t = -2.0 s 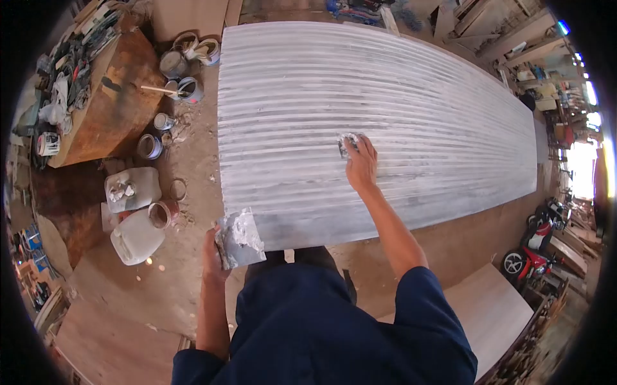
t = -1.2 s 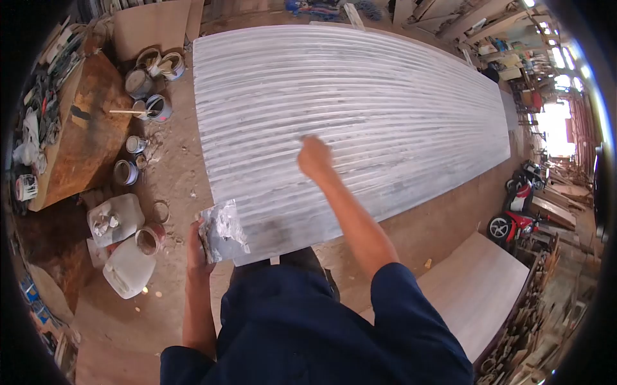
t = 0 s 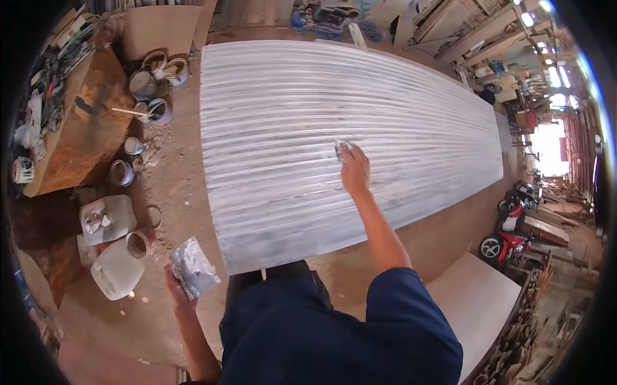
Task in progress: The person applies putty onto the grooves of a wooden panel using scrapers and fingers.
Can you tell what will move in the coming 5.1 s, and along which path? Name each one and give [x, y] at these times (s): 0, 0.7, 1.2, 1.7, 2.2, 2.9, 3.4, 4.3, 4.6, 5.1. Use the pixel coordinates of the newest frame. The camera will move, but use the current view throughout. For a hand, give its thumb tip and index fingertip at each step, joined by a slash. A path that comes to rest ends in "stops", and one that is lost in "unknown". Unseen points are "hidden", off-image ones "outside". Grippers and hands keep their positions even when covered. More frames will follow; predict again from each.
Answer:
wide metal scraper with putty: [194, 269] [241, 251] [250, 244] [235, 244] [193, 252] [158, 240] [150, 235] [179, 193] [135, 188] [104, 208]
small putty scraper: [343, 150] [354, 143] [336, 143] [313, 146] [286, 148] [240, 153] [208, 157] [315, 129] [222, 137] [210, 172]
left hand: [166, 263]/[181, 255] [215, 242]/[229, 236] [222, 235]/[235, 227] [209, 237]/[224, 230] [166, 243]/[183, 239] [138, 226]/[151, 225] [129, 222]/[144, 222] [166, 170]/[182, 176] [125, 164]/[140, 170] [91, 187]/[106, 185]
right hand: [348, 161]/[342, 146] [360, 153]/[352, 139] [344, 152]/[337, 138] [322, 158]/[314, 142] [293, 160]/[283, 144] [251, 167]/[241, 150] [217, 170]/[207, 153] [310, 139]/[310, 136] [219, 149]/[224, 145] [217, 178]/[216, 167]

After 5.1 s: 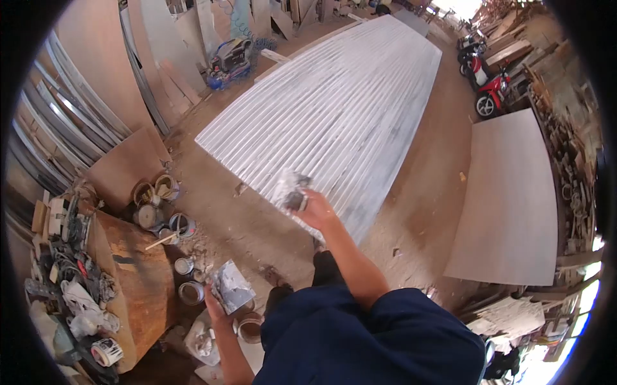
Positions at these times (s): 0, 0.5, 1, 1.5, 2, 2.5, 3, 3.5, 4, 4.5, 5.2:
wide metal scraper with putty: [231, 287] [287, 243] [318, 216] [318, 216] [314, 227] [302, 241] [284, 260] [269, 261] [270, 254] [289, 224] [250, 273]
small putty scraper: [292, 192] [365, 109] [339, 122] [329, 131] [322, 142] [309, 156] [292, 174] [275, 191] [294, 176] [339, 115] [262, 207]
left hand: [208, 282]/[219, 270] [265, 240]/[276, 233] [297, 217]/[303, 212] [297, 219]/[302, 213] [293, 229]/[300, 223] [282, 244]/[290, 237] [263, 260]/[272, 254] [249, 261]/[259, 255] [248, 253]/[258, 248] [266, 214]/[277, 212] [229, 263]/[241, 261]
right hand: [300, 190]/[292, 186] [366, 117]/[360, 108] [348, 124]/[337, 121] [338, 133]/[326, 130] [331, 146]/[319, 142] [317, 158]/[305, 154] [301, 176]/[289, 172] [284, 192]/[272, 189] [300, 181]/[290, 176] [341, 120]/[337, 119] [267, 215]/[267, 211]

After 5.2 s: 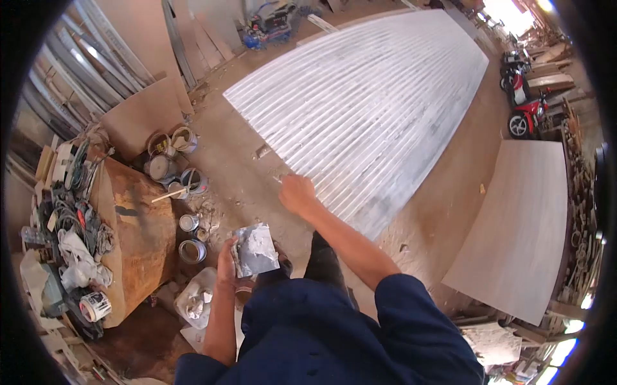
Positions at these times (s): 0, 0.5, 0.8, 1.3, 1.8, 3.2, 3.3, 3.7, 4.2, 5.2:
wide metal scraper with putty: [255, 250] [248, 243] [305, 230] [405, 203] [358, 193] [350, 237] [349, 241] [346, 249] [331, 254] [288, 238]
small putty scraper: [281, 179] [294, 224] [359, 235] [449, 204] [426, 139] [374, 132] [370, 135] [361, 142] [344, 157] [372, 118]
left hand: [233, 236]/[247, 235] [219, 234]/[233, 232] [269, 222]/[283, 221] [392, 191]/[394, 193] [338, 190]/[343, 192] [330, 241]/[331, 243] [331, 246]/[332, 247] [327, 254]/[327, 248] [311, 258]/[312, 254] [268, 235]/[271, 233]
right hand: [285, 189]/[286, 185] [303, 238]/[295, 223] [382, 245]/[360, 238] [461, 205]/[448, 213] [432, 147]/[428, 135] [383, 137]/[372, 129] [381, 141]/[369, 134] [367, 148]/[356, 139] [352, 165]/[341, 154] [374, 124]/[372, 122]

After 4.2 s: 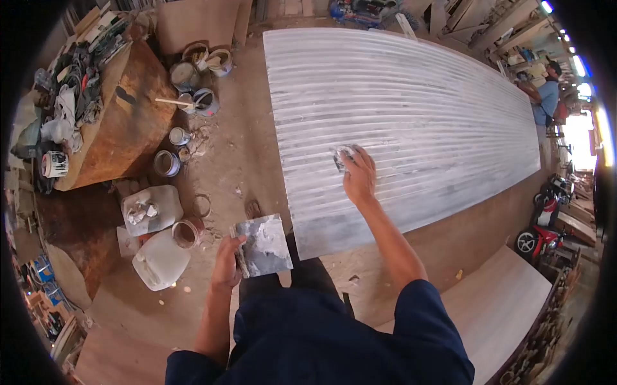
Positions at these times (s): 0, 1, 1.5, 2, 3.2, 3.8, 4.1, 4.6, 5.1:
wide metal scraper with putty: [261, 246] [232, 202] [211, 203] [213, 246] [222, 214] [271, 229] [290, 232] [294, 232] [205, 252]
small putty scraper: [344, 158] [399, 139] [280, 153] [283, 198] [296, 130] [332, 126] [362, 124] [316, 113] [242, 158]
left hand: [238, 237]/[244, 234] [214, 187]/[220, 188] [194, 186]/[204, 187] [188, 240]/[203, 236] [198, 208]/[211, 207] [248, 223]/[257, 221] [268, 225]/[276, 219] [269, 221]/[283, 222] [183, 247]/[191, 240]
right hand: [347, 171]/[342, 153] [397, 145]/[396, 143] [277, 164]/[279, 161] [291, 211]/[281, 197] [307, 139]/[297, 126] [342, 137]/[333, 122] [370, 130]/[363, 117] [315, 123]/[316, 119] [244, 160]/[246, 160]

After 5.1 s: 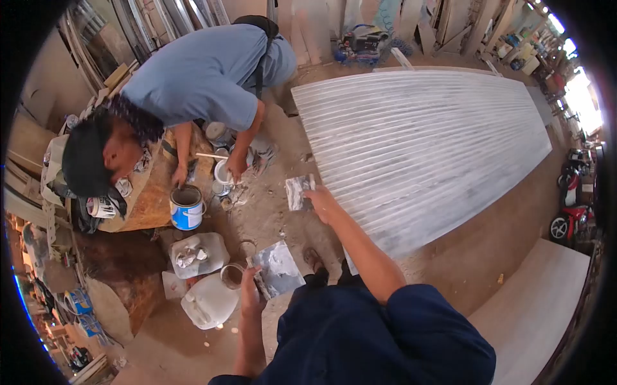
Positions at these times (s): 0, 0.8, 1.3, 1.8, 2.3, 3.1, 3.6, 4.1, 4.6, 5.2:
wide metal scraper with putty: [276, 270] [294, 285] [279, 264] [285, 279] [352, 325] [309, 323] [298, 287] [299, 289] [306, 292] [313, 289]
small putty scraper: [300, 193] [315, 147] [332, 135] [260, 190] [403, 298] [341, 197] [334, 190] [339, 180] [329, 185] [348, 178]
left hand: [256, 267]/[262, 262] [273, 282]/[281, 280] [259, 262]/[267, 259] [264, 276]/[273, 271] [334, 322]/[343, 321] [290, 325]/[296, 320] [280, 287]/[285, 282] [281, 289]/[285, 283] [288, 295]/[294, 288] [295, 291]/[300, 284]
right hand: [302, 194]/[302, 194] [323, 152]/[313, 145] [335, 144]/[327, 135] [264, 198]/[265, 196] [408, 303]/[404, 296] [349, 204]/[339, 194] [344, 196]/[332, 186] [344, 190]/[342, 178] [338, 192]/[328, 182] [356, 183]/[347, 172]

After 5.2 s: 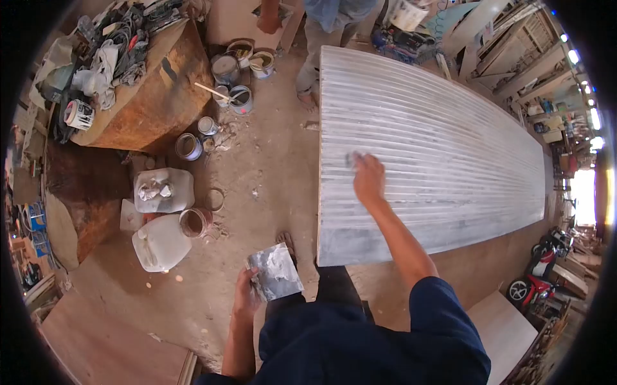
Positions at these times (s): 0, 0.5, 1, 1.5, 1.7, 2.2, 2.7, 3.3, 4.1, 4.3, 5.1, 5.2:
wide metal scraper with putty: [275, 272] [272, 271] [271, 284] [270, 292] [270, 292] [265, 284] [364, 292] [449, 317] [485, 275] [494, 254] [482, 239] [480, 241]
small putty scraper: [353, 160] [297, 206] [346, 201] [331, 179] [343, 169] [318, 243] [408, 294] [445, 308] [493, 288] [513, 235] [496, 188] [493, 188]
left hand: [253, 269]/[261, 261] [249, 266]/[258, 262] [248, 276]/[259, 273] [250, 289]/[257, 283] [247, 287]/[259, 282] [239, 277]/[252, 272] [348, 285]/[356, 280] [447, 312]/[446, 312] [485, 269]/[484, 270] [492, 248]/[491, 249] [479, 237]/[477, 235] [477, 241]/[474, 239]
right hand: [359, 169]/[354, 153] [310, 218]/[301, 205] [352, 213]/[346, 195] [342, 187]/[331, 174] [350, 182]/[347, 168] [320, 250]/[320, 239] [412, 299]/[408, 293] [447, 310]/[446, 305] [492, 291]/[493, 288] [512, 242]/[515, 234] [497, 193]/[497, 185] [494, 195]/[494, 186]

